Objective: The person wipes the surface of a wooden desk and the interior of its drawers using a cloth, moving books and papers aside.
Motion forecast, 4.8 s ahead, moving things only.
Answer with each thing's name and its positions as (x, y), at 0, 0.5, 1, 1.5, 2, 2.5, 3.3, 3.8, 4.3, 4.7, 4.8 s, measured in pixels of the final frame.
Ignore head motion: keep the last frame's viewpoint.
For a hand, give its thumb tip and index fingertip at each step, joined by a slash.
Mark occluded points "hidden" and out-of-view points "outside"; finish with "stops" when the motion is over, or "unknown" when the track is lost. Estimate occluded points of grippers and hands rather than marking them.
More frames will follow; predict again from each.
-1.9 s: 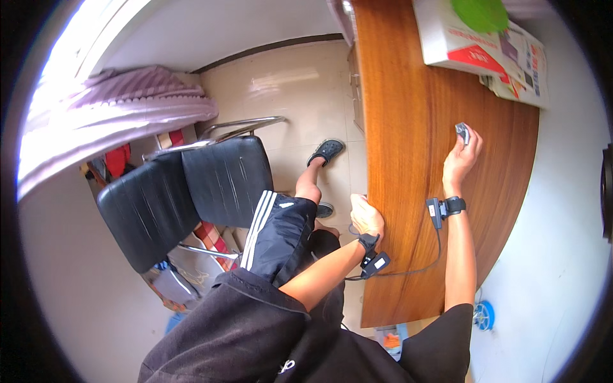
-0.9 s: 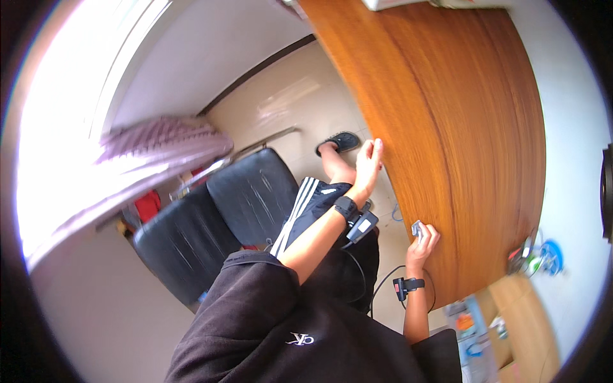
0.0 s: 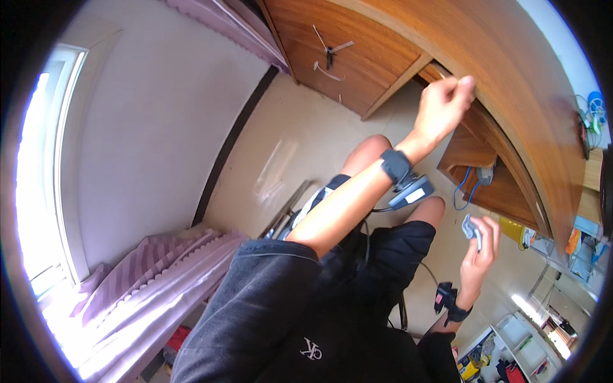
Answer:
gray cleaning cloth: (471, 230) (466, 238) (461, 255) (466, 263) (466, 261) (469, 255) (465, 250) (464, 246) (462, 251) (467, 260) (467, 256)
wooden sliding desk drawer: (498, 148) (498, 148) (496, 147) (481, 168) (461, 176) (455, 175) stops
stack of blue-covered workbooks: hidden hidden hidden (541, 236) (541, 236) (541, 236) (505, 181) (482, 149) (480, 171) (450, 185) (437, 191)
left hand: (465, 78)/(461, 105) (385, 60)/(392, 62) (449, 77)/(440, 83) (416, 139)/(406, 131) (391, 177)/(383, 167) (407, 219)/(396, 228) (482, 145)/(463, 97) (455, 112)/(447, 103) (464, 139)/(458, 125) (431, 159)/(434, 140) (414, 167)/(419, 140)
right hand: (476, 237)/(476, 221) (467, 244)/(470, 233) (460, 259)/(467, 251) (466, 265)/(474, 259) (465, 262)/(472, 256) (469, 256)/(477, 250) (465, 248)/(473, 242) (463, 245)/(472, 239) (459, 251)/(470, 245) (467, 259)/(476, 253) (467, 255)/(475, 248)

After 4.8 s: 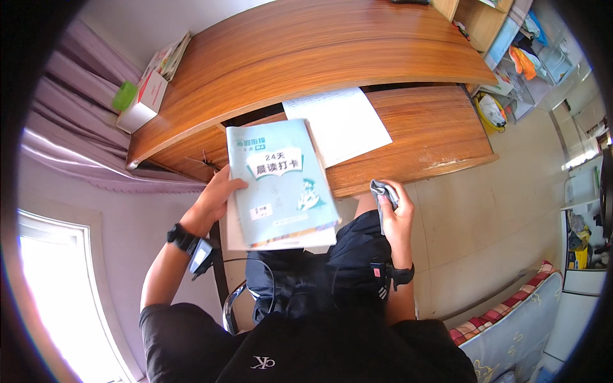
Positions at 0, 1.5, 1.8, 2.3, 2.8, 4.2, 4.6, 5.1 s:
gray cleaning cloth: (383, 195) (364, 203) (365, 203) (364, 203) (362, 204) (376, 213) (313, 192) (241, 204)
stack of blue-covered workbooks: (280, 182) (227, 102) stops
white paper sheets: (342, 124) (337, 127) (337, 128) (337, 135) (342, 137) (211, 70) (199, 96) (199, 96)
left hand: (247, 185)/(250, 168) (309, 149)/(330, 137) (315, 147)/(319, 141) (311, 127)/(303, 117) (289, 105)/(290, 106) (175, 97)/(191, 102) (205, 177)/(208, 176) (251, 209)/(261, 205)
right hand: (381, 194)/(383, 183) (363, 203)/(362, 191) (364, 204)/(362, 192) (363, 204)/(362, 193) (362, 205)/(361, 195) (374, 210)/(374, 202) (312, 190)/(308, 174) (247, 194)/(240, 199)

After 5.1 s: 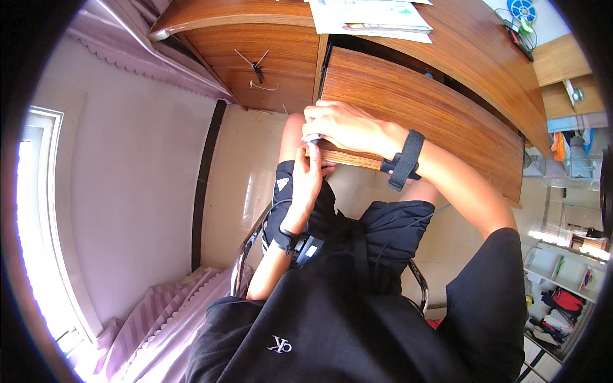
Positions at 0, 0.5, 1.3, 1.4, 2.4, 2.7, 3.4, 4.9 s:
gray cleaning cloth: (312, 138) (398, 155) (371, 67) (365, 65) (392, 70) (363, 96) (360, 55) (330, 102)
left hand: (310, 146)/(315, 145) (322, 149)/(318, 143) (334, 154)/(318, 142) (335, 155)/(319, 142) (336, 155)/(317, 143) (332, 156)/(314, 145) (337, 153)/(319, 140) (334, 150)/(319, 139)
right hand: (324, 130)/(313, 132) (408, 151)/(399, 149) (373, 65)/(363, 61) (371, 66)/(360, 61) (393, 62)/(389, 51) (368, 97)/(353, 91) (364, 56)/(356, 48) (342, 105)/(325, 102)

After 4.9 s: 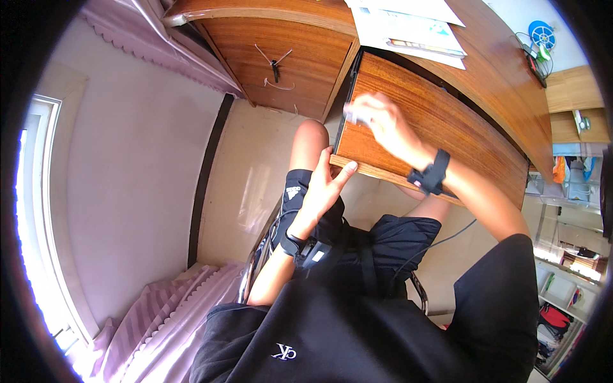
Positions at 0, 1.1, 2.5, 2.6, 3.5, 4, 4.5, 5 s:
gray cleaning cloth: (355, 114) (408, 169) (452, 139) (474, 135) (457, 137) (452, 134) (456, 125) (423, 116)
left hand: (354, 163)/(337, 149) (353, 164)/(336, 147) (342, 161)/(329, 145) (348, 163)/(335, 146) (339, 160)/(331, 152) (340, 163)/(328, 145) stops
right hand: (367, 118)/(351, 113) (413, 163)/(400, 169) (454, 138)/(448, 125) (475, 128)/(473, 117) (458, 130)/(457, 121) (455, 132)/(451, 121) (460, 124)/(456, 112) (431, 116)/(423, 107)

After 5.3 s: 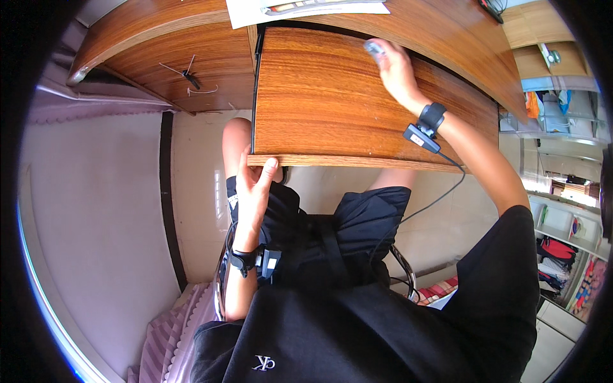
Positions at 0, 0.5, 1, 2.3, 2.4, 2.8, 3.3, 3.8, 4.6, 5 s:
gray cleaning cloth: (374, 51) (337, 41) (334, 37) (276, 105) (307, 131) (292, 134) (424, 136) (397, 129) (402, 104) (360, 99)
right hand: (379, 59)/(367, 48) (346, 46)/(330, 39) (344, 39)/(334, 24) (285, 97)/(272, 106) (307, 123)/(305, 134) (309, 123)/(290, 134) (425, 157)/(417, 159) (395, 147)/(391, 153) (397, 119)/(398, 128) (360, 99)/(357, 100)

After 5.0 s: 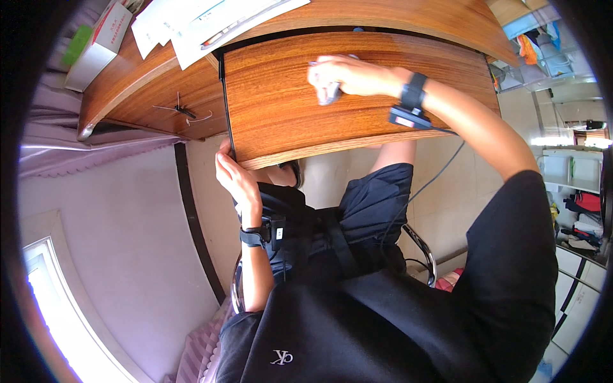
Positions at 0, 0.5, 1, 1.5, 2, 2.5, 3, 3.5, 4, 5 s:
gray cleaning cloth: (329, 88) (384, 101) (386, 102) (291, 62) (422, 83) (402, 79) (396, 104) (409, 103) (425, 108) (474, 122)
left hand: (219, 153)/(231, 144) (223, 151)/(233, 142) (224, 153)/(235, 143) (227, 148)/(239, 139) (227, 150)/(237, 139) (220, 151)/(227, 140) (213, 154)/(222, 146) stops
right hand: (328, 88)/(325, 89) (389, 98)/(381, 100) (384, 114)/(386, 122) (293, 54)/(287, 63) (425, 107)/(423, 108) (388, 85)/(420, 75) (401, 120)/(398, 103) (416, 115)/(407, 94) (431, 109)/(428, 101) (481, 128)/(477, 122)

